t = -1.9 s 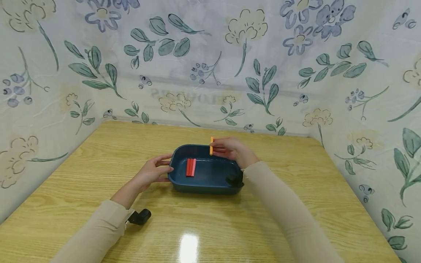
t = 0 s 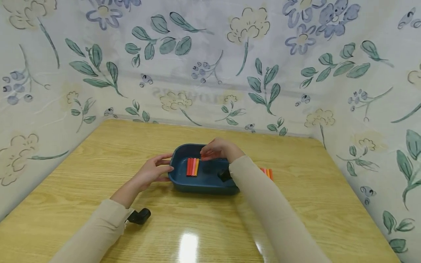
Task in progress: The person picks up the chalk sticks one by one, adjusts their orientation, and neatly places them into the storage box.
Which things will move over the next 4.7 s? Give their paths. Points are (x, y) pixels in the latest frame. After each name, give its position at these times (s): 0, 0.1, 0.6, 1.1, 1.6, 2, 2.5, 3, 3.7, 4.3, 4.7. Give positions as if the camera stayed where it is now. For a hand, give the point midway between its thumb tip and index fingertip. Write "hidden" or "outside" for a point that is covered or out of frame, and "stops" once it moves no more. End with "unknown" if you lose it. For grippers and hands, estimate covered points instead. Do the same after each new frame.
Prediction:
orange chalk stick: (271, 175) (271, 175) (271, 175) (271, 175) (271, 175) (271, 175) (271, 175) (271, 178) (272, 177) (269, 168) (264, 163)
right hand: (191, 152) (191, 149) (201, 141) (214, 147) (233, 159) (250, 164) (260, 167) (259, 173) (260, 173) (258, 163) (253, 158)

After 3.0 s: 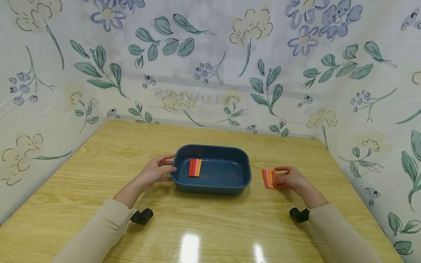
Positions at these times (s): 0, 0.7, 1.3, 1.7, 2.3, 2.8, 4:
orange chalk stick: (274, 179) (275, 178) (272, 169) (266, 163) (254, 155) (241, 146) (206, 153)
right hand: (262, 174) (263, 174) (261, 164) (256, 158) (243, 151) (230, 143) (195, 153)

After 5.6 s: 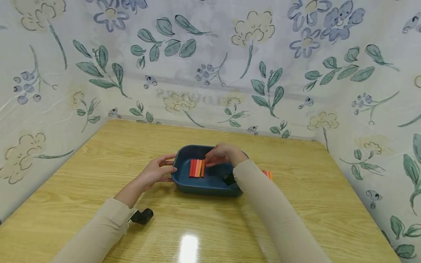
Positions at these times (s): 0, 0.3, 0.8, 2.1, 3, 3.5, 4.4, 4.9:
yellow chalk stick: (270, 176) (270, 176) (270, 176) (270, 176) (270, 176) (272, 180) (273, 174) (266, 168)
right hand: (195, 158) (197, 150) (208, 151) (246, 170) (261, 176) (259, 177) (262, 166) (255, 161)

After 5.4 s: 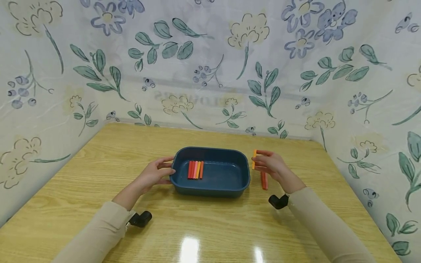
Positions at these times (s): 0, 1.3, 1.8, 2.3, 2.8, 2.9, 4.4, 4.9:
yellow chalk stick: (254, 159) (214, 148) (206, 161) (205, 167) stops
right hand: (243, 154) (203, 146) (195, 159) (194, 166) (195, 161) (195, 159) (223, 157) (247, 164)

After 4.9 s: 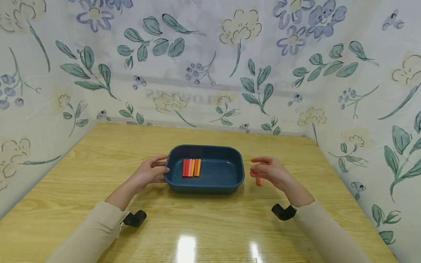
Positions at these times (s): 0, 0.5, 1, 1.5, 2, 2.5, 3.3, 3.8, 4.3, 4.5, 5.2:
pink chalk stick: (261, 181) (261, 181) (259, 175) (259, 173) (258, 168) (252, 161) (237, 151) (223, 144) (211, 145) (205, 148) (203, 165)
right hand: (240, 163) (250, 167) (249, 171) (248, 171) (247, 164) (243, 156) (227, 146) (213, 141) (200, 142) (194, 146) (193, 163)

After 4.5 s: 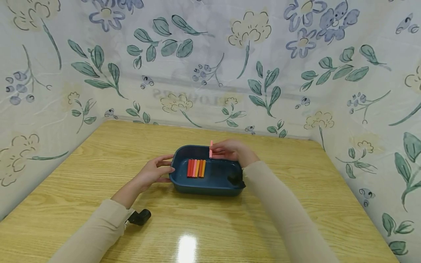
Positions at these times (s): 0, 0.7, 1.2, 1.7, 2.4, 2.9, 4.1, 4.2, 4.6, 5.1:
pink chalk stick: (211, 149) (208, 166) stops
orange chalk stick: (262, 178) (262, 178) (262, 178) (262, 178) (262, 178) (262, 178) (263, 178) (263, 178) (264, 178) (260, 168)
right hand: (200, 147) (198, 164) (198, 164) (201, 151) (219, 160) (239, 166) (249, 174) (249, 175) (250, 171) (248, 161)

